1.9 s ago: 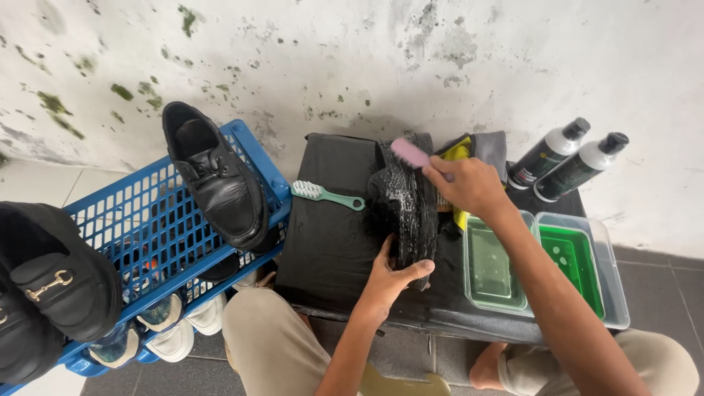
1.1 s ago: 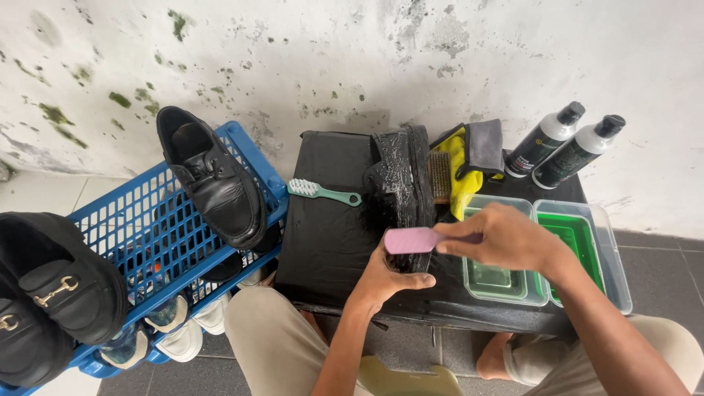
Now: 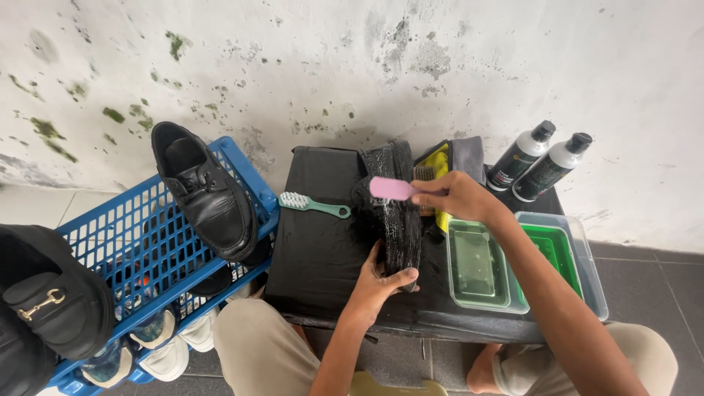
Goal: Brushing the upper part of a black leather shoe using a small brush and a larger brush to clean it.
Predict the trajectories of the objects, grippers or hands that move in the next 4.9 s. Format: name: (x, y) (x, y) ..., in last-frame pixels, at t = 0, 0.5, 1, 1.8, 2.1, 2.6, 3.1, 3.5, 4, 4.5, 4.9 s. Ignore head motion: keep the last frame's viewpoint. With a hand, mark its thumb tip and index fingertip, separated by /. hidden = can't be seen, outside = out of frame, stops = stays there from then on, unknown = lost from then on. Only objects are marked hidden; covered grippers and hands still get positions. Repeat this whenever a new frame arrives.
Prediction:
pink scrub brush: (403, 191) (403, 182) (402, 240) (390, 148) (390, 172) (395, 176) (386, 194) (393, 149) (401, 238) (407, 168) (425, 209)
right hand: (417, 199)/(411, 187) (417, 194)/(413, 180) (421, 242)/(415, 236) (397, 156)/(402, 149) (399, 181)/(403, 171) (406, 185)/(408, 176) (400, 199)/(400, 188) (399, 154)/(404, 155) (414, 238)/(408, 229) (417, 177)/(422, 169) (444, 223)/(441, 209)

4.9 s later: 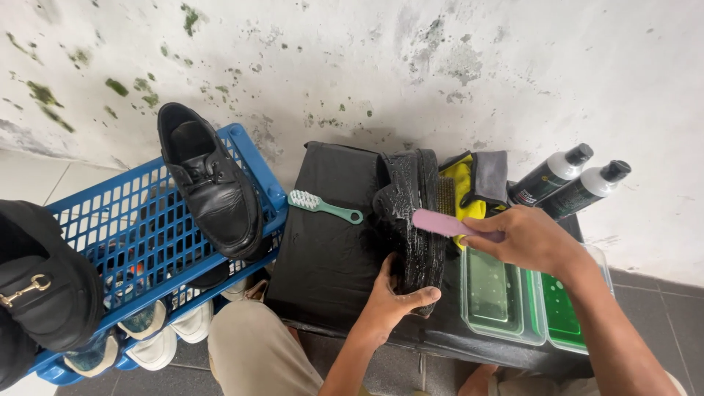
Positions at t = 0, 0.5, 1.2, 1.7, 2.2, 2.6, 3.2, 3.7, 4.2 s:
pink scrub brush: (451, 227) (456, 227) (452, 294) (442, 196) (448, 205) (437, 191) (425, 201) (410, 164) (408, 214)
left hand: (434, 293)/(403, 256) (435, 294)/(405, 256) (433, 311)/(398, 253) (436, 298)/(408, 257) (438, 299)/(412, 256) (438, 298)/(406, 257) (434, 299)/(408, 257) (438, 298)/(417, 257) (438, 301)/(417, 261)
right hand: (471, 245)/(467, 228) (470, 240)/(473, 227) (478, 308)/(468, 290) (454, 209)/(458, 198) (464, 218)/(462, 208) (450, 207)/(451, 198) (437, 221)/(443, 205) (424, 178)/(425, 163) (426, 231)/(415, 211)

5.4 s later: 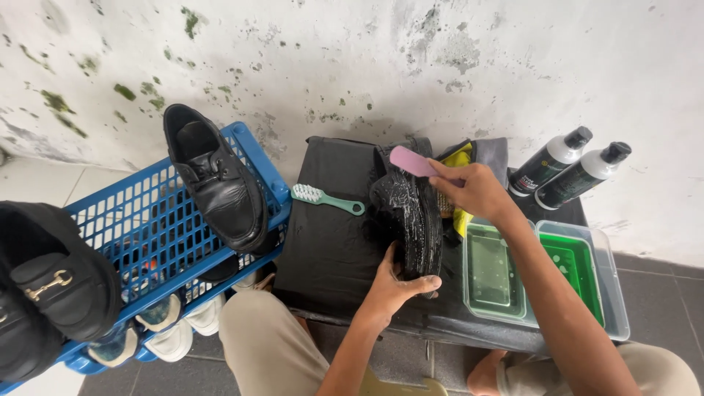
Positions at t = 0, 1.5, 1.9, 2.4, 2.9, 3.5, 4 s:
pink scrub brush: (422, 166) (420, 191) (419, 184) (429, 196) (433, 210) (437, 198) (427, 139)
left hand: (434, 283)/(416, 244) (432, 282)/(398, 238) (430, 277)/(399, 234) (418, 255)/(398, 236) (428, 270)/(398, 232) stops
right hand: (437, 185)/(432, 166) (436, 196)/(428, 200) (434, 189)/(430, 193) (444, 199)/(434, 203) (450, 215)/(442, 215) (451, 204)/(443, 200) (438, 146)/(441, 139)

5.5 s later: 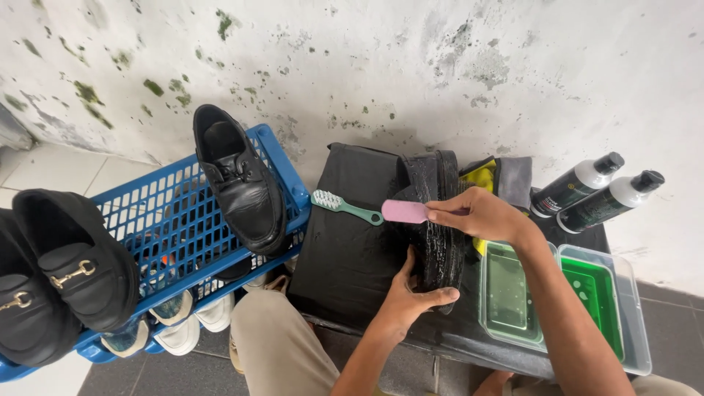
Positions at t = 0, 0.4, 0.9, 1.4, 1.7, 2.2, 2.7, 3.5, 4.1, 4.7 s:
pink scrub brush: (417, 212) (435, 208) (442, 220) (456, 181) (451, 170) (431, 179) (458, 158) (460, 186) (441, 177) (451, 164)
left hand: (452, 293)/(416, 253) (453, 296)/(431, 255) (446, 286)/(426, 269) (443, 286)/(426, 273) (447, 288)/(430, 273) (456, 291)/(437, 277) (455, 295)/(435, 274) (458, 294)/(438, 274) (459, 295)/(449, 279) (458, 293)/(444, 274)
right hand: (431, 219)/(430, 213) (451, 214)/(444, 211) (460, 225)/(451, 217) (461, 194)/(467, 182) (453, 183)/(460, 173) (443, 184)/(443, 180) (462, 172)/(468, 163) (469, 203)/(472, 190) (454, 190)/(453, 201) (457, 179)/(468, 189)

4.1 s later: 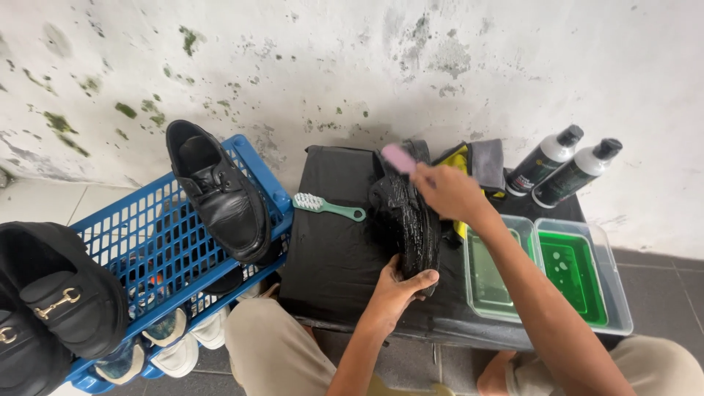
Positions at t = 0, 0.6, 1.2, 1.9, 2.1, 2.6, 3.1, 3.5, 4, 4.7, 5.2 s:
pink scrub brush: (406, 165) (413, 151) (407, 154) (411, 181) (406, 182) (423, 202) (421, 207) (417, 209) (413, 210) (401, 218) (385, 243)
soapy black leather shoe: (405, 215) (403, 213) (401, 210) (403, 213) (405, 213) (402, 212) (401, 213) (403, 203) (399, 193) (401, 192) (407, 182)
left hand: (432, 276)/(423, 262) (431, 274)/(419, 258) (431, 275)/(419, 256) (433, 276)/(419, 258) (434, 276)/(420, 259) (424, 254)/(410, 250) (412, 238)/(399, 238) (414, 239)/(396, 232) (404, 236)/(385, 230) (405, 246)/(385, 240) (410, 250)/(386, 241)
right hand: (419, 176)/(420, 187) (420, 165)/(432, 174) (419, 169)/(425, 170) (425, 193)/(422, 182) (423, 190)/(418, 184) (443, 207)/(433, 199) (440, 213)/(431, 200) (438, 215)/(427, 205) (436, 217)/(424, 203) (418, 218)/(419, 215) (371, 219)/(384, 233)

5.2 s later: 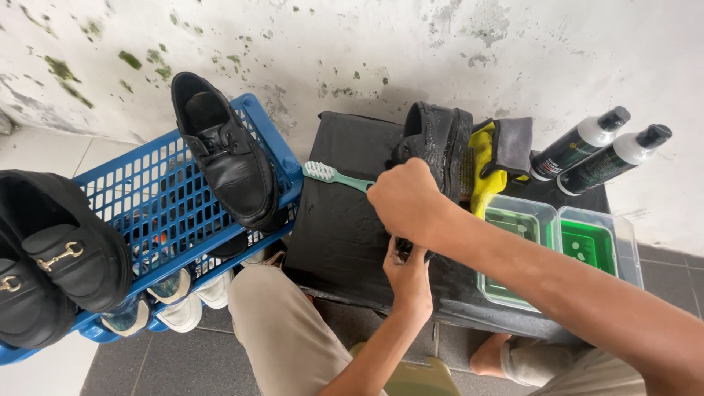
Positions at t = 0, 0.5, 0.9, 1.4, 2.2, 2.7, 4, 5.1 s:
pink scrub brush: (406, 224) (386, 250) (409, 163) (453, 135) (452, 121) (440, 136) (437, 103) (420, 100)
soapy black leather shoe: (431, 161) (428, 164) (420, 182) (421, 178) (420, 176) (421, 177) (419, 178) (416, 171)
left hand: (429, 232)/(403, 221) (422, 234)/(406, 223) (409, 218)/(407, 224) (410, 218)/(407, 225) (420, 225)/(398, 206) (420, 223)/(399, 203) (434, 235)/(400, 204) (438, 241)/(404, 206)
right hand: (393, 197)/(406, 213) (396, 238)/(414, 234) (426, 161)/(429, 158) (468, 141)/(468, 133) (463, 132)/(468, 122) (449, 148)/(454, 144) (445, 109)/(454, 118) (434, 102)/(453, 119)

